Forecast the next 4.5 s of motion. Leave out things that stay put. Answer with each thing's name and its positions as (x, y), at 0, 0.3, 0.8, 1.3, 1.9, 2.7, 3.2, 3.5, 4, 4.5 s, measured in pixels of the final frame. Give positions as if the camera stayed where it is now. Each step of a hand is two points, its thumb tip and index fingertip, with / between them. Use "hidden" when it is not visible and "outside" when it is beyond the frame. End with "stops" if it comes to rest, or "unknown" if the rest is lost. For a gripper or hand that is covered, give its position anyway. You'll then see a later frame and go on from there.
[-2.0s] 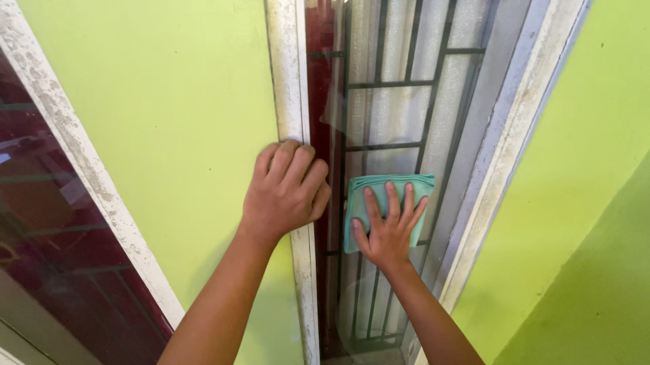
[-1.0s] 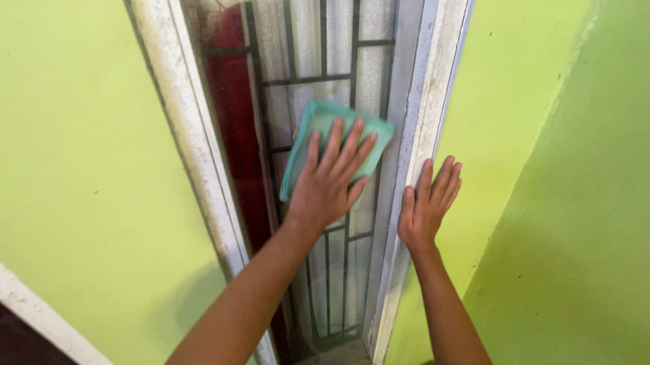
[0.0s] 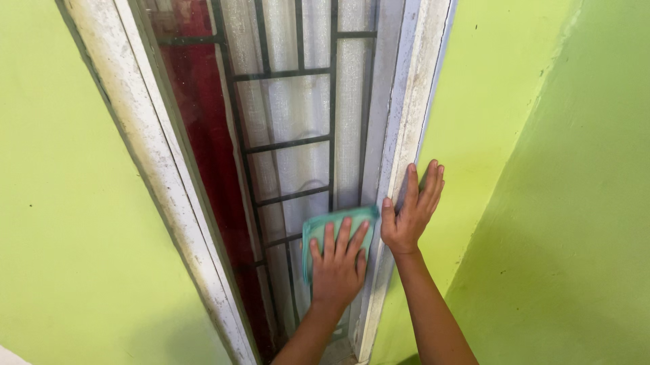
folded teal cleaning cloth: (338, 246) (340, 249) (331, 76) (342, 226) (286, 76) (272, 107) (341, 247) (339, 258) (334, 128) (341, 247)
left hand: (363, 253)/(364, 223) (365, 252)/(365, 225) (373, 88)/(374, 38) (368, 233)/(370, 203) (336, 96)/(322, 49) (323, 111)/(306, 67) (365, 251)/(364, 224) (366, 263)/(361, 237) (364, 141)/(361, 102) (362, 253)/(362, 226)

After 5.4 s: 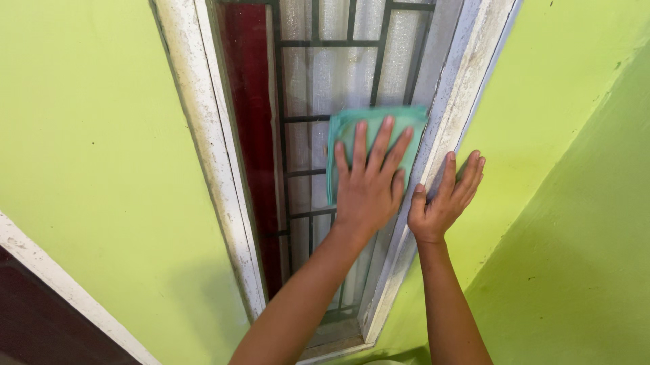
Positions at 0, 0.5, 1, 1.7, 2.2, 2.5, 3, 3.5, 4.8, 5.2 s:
folded teal cleaning cloth: (374, 155) (364, 196) (361, 220) (334, 216) (363, 210) (324, 209) (328, 197) (308, 139) (385, 36) (322, 57)
left hand: (400, 172)/(407, 130) (385, 212)/(394, 178) (380, 237)/(390, 206) (362, 228)/(360, 198) (383, 228)/(392, 194) (352, 219)/(354, 191) (333, 227)/(337, 193) (202, 179)/(198, 138) (197, 191)/(199, 147) (195, 190)/(202, 148)
right hand: (422, 181)/(452, 154) (422, 182)/(449, 154) (423, 181)/(451, 154) (415, 187)/(432, 162) (417, 189)/(432, 163) (417, 189)/(431, 164) (332, 217)/(328, 187) (264, 148)/(268, 110) (350, 13)/outside (278, 54)/outside

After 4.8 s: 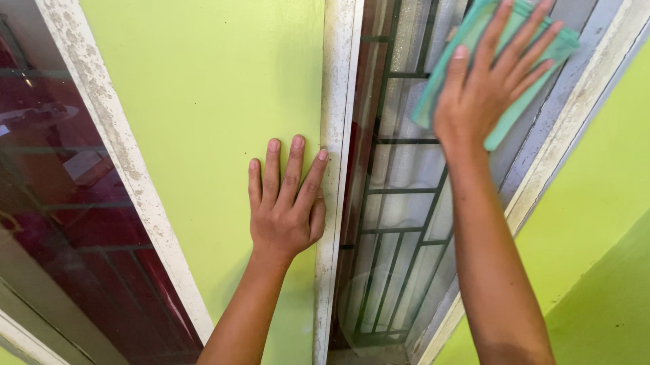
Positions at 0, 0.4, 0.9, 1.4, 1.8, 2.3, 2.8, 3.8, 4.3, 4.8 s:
folded teal cleaning cloth: (495, 69) (433, 83) (456, 117) (472, 140) (398, 189) (420, 199) (365, 291) (365, 292) (392, 245) (383, 264)
left hand: (308, 190)/(321, 151) (306, 189)/(322, 152) (308, 189)/(323, 150) (305, 188)/(322, 149) (303, 190)/(318, 152) (309, 212)/(296, 178) stops
right hand: (465, 47)/(509, 3) (393, 78)/(422, 30) (424, 109)/(459, 74) (441, 138)/(477, 102) (363, 190)/(385, 160) (387, 194)/(417, 168) (337, 295)/(347, 274) (337, 296)/(348, 275) (358, 248)/(377, 222) (352, 270)/(367, 246)

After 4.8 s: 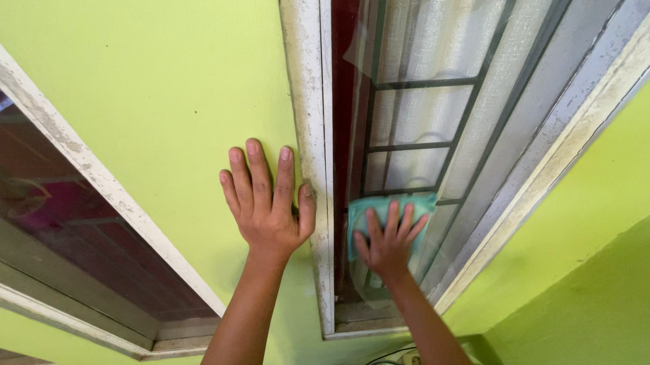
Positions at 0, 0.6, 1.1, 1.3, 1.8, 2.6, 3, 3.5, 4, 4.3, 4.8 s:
folded teal cleaning cloth: (389, 226) (415, 222) (460, 157) (453, 188) (426, 266) (452, 203) (408, 276) (392, 296) (371, 295) (366, 287) (363, 289)
left hand: (301, 182)/(285, 147) (301, 182)/(284, 146) (300, 183)/(285, 147) (301, 182)/(285, 146) (302, 183)/(287, 147) (304, 179)/(287, 146) (307, 181)/(284, 145) (341, 284)/(348, 273) (357, 334)/(367, 342) (349, 295)/(364, 302) (346, 290)/(359, 293)
right hand: (356, 232)/(372, 208) (381, 227)/(401, 200) (414, 162)/(440, 125) (413, 194)/(439, 165) (398, 271)/(419, 254) (419, 207)/(446, 181) (394, 276)/(426, 268) (410, 286)/(396, 279) (390, 285)/(364, 285) (394, 278)/(372, 279) (377, 285)/(365, 287)

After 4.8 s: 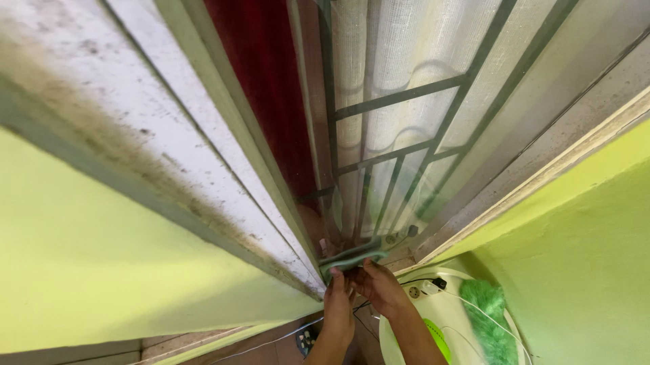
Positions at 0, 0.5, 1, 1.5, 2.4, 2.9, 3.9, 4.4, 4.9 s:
folded teal cleaning cloth: (351, 265) (351, 275) (351, 260) (372, 229) (349, 267) (353, 252) (356, 253) (359, 262) (366, 253)
left hand: (333, 270)/(347, 267) (336, 278)/(348, 277) (335, 265)/(351, 263) (321, 256)/(366, 237) (335, 268)/(350, 270) (333, 254)/(352, 249) (335, 249)/(355, 258) (336, 265)/(354, 268) (314, 264)/(350, 245)
right hand: (366, 258)/(353, 261) (362, 267)/(350, 266) (369, 256)/(356, 259) (409, 231)/(380, 228) (357, 261)/(351, 265) (373, 244)/(352, 250) (377, 240)/(361, 249) (379, 252)/(369, 262) (406, 270)/(386, 250)

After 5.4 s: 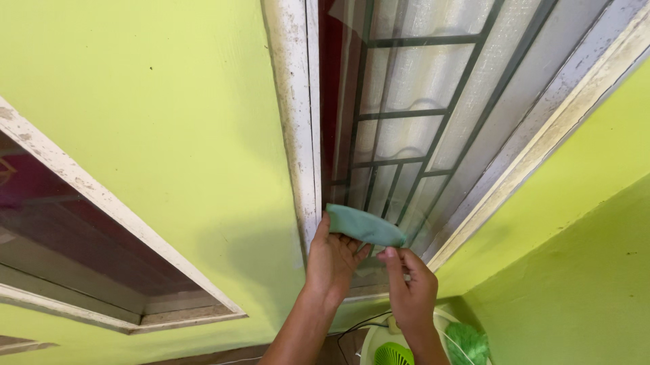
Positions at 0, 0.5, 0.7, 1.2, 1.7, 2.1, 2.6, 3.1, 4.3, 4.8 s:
folded teal cleaning cloth: (365, 227) (354, 225) (360, 217) (366, 213) (371, 213) (372, 211) (374, 211) (359, 197) (355, 189) (358, 190)
left hand: (324, 213)/(356, 213) (327, 214)/(355, 214) (332, 217)/(354, 212) (335, 240)/(348, 230) (317, 269)/(309, 267) (308, 285)/(296, 268) (304, 257)/(292, 230) (286, 238)/(283, 218) (264, 244)/(234, 204) (262, 241)/(235, 204)
right hand: (388, 249)/(382, 250) (374, 222)/(379, 213) (373, 209)/(377, 203) (342, 221)/(349, 200) (342, 222)/(357, 198) (346, 227)/(361, 198) (347, 229)/(360, 196) (329, 216)/(339, 182) (321, 212)/(337, 173) (323, 213)/(339, 175)

